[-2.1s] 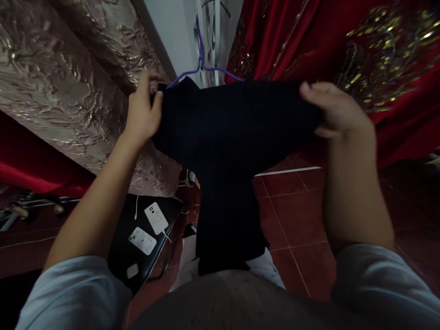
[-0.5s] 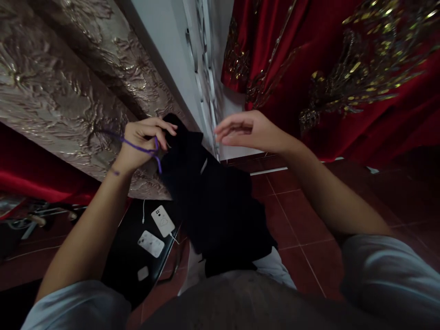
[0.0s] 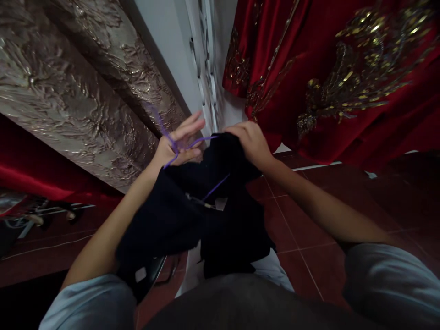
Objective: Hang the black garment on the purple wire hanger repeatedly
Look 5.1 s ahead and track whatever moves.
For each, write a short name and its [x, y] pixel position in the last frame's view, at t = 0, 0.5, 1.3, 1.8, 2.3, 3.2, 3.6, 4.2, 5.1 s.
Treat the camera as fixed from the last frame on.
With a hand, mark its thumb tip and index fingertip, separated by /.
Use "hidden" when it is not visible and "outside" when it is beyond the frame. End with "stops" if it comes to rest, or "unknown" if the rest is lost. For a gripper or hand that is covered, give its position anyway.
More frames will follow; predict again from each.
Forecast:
black garment: [210, 206] [219, 161] [215, 162] [219, 163] [215, 173] [223, 162] [222, 162] [221, 163] [221, 169]
purple wire hanger: [180, 151] [214, 62] [216, 86] stops
left hand: [196, 136]/[192, 131] [186, 147]/[185, 140] [192, 186]/[188, 183] [192, 187]/[187, 185] unknown
right hand: [236, 142]/[224, 131] [259, 103]/[264, 68] [221, 162]/[222, 155] [231, 158]/[227, 159] [223, 155]/[222, 164] [232, 174]/[242, 154] [228, 184]/[228, 173] [223, 183]/[228, 192] [217, 115]/[218, 134]

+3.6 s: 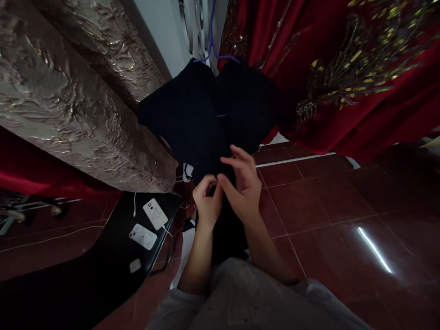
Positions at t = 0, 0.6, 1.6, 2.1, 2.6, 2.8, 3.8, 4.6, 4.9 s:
black garment: [217, 151] [215, 153] [216, 158] [217, 158] [225, 179] [224, 191] [218, 188] [223, 177] [223, 179]
purple wire hanger: [212, 54] [212, 54] [212, 54] [212, 54] [212, 54] [212, 54] [212, 54] [229, 52] [237, 47]
left hand: [222, 181]/[221, 184] [219, 179]/[218, 178] [211, 143]/[199, 127] [178, 83]/[174, 79] [185, 143]/[183, 151] [207, 140]/[209, 142] [174, 176]/[175, 168] [179, 123]/[172, 102] [187, 136]/[183, 112]
right hand: [223, 174]/[223, 162] [218, 173]/[223, 183] [211, 96]/[213, 118] [214, 125]/[216, 139] [217, 148]/[218, 159] [232, 165]/[239, 155] [219, 127]/[209, 114] [234, 124]/[236, 125] [242, 119]/[242, 120]

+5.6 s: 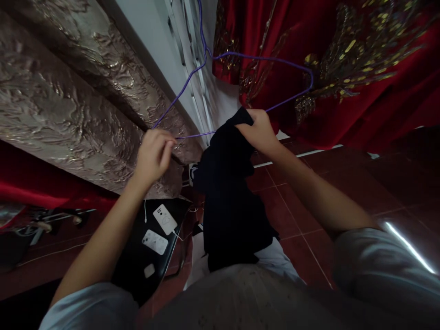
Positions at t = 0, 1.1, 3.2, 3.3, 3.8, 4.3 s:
black garment: [229, 188] [230, 191] [226, 151] [225, 150] [225, 145] [221, 131]
purple wire hanger: [213, 68] [215, 65] [197, 59] [194, 61] [192, 41] [198, 1]
left hand: [174, 144]/[176, 145] [199, 196]/[206, 184] [156, 93]/[160, 99] [159, 97]/[159, 107] [144, 130]/[146, 146] [154, 131]/[148, 119]
right hand: [235, 125]/[237, 128] [242, 121]/[247, 124] unknown

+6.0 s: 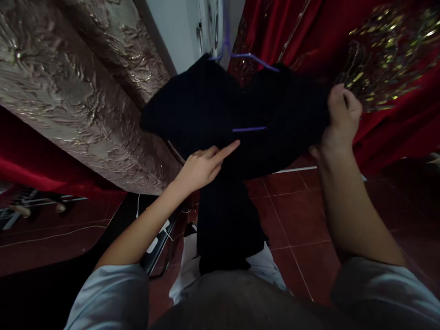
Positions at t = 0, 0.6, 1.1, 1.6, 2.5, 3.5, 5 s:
black garment: [227, 160] [225, 158] [223, 160] [217, 160] [221, 158] [219, 160] [225, 174]
purple wire hanger: [227, 55] [207, 56] [208, 78] stops
left hand: [218, 162]/[234, 144] [214, 163]/[209, 160] [222, 182]/[206, 169] [203, 170]/[201, 165] [224, 181]/[221, 179] [215, 180]/[216, 181] [158, 92]/[152, 97]
right hand: [338, 85]/[322, 99] [316, 71]/[303, 96] [288, 152]/[297, 142] [234, 132]/[244, 133] [229, 173]/[238, 176] [218, 175]/[218, 182] [215, 151]/[219, 161]

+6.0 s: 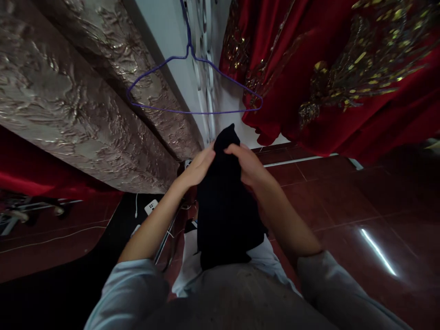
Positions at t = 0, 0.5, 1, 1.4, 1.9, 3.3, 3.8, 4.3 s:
black garment: [225, 202] [218, 184] [223, 174] [227, 174] [227, 175] [225, 173] [230, 151] [226, 148]
purple wire hanger: [191, 69] [191, 69] [191, 69] [214, 64] [216, 64] [208, 67] [192, 56] [198, 54]
left hand: [222, 158]/[222, 160] [169, 169]/[174, 161] [179, 163]/[176, 163] [158, 148]/[163, 145] [160, 156]/[166, 157] [172, 91]/[175, 88] [153, 79]/[156, 97] [158, 90]/[155, 104]

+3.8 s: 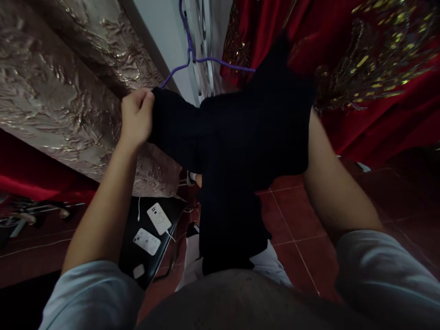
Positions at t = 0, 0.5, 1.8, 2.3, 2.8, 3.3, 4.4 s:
black garment: [230, 156] [226, 153] [217, 169] [218, 162] [216, 164] [215, 160] [217, 156]
purple wire hanger: [192, 64] [198, 62] [233, 82] [206, 52] [214, 67] stops
left hand: [154, 86]/[158, 104] [159, 97]/[156, 111] [161, 141]/[176, 143] [177, 146]/[172, 142] [191, 179]/[189, 171] [203, 183]/[193, 172] [218, 177]/[218, 179]

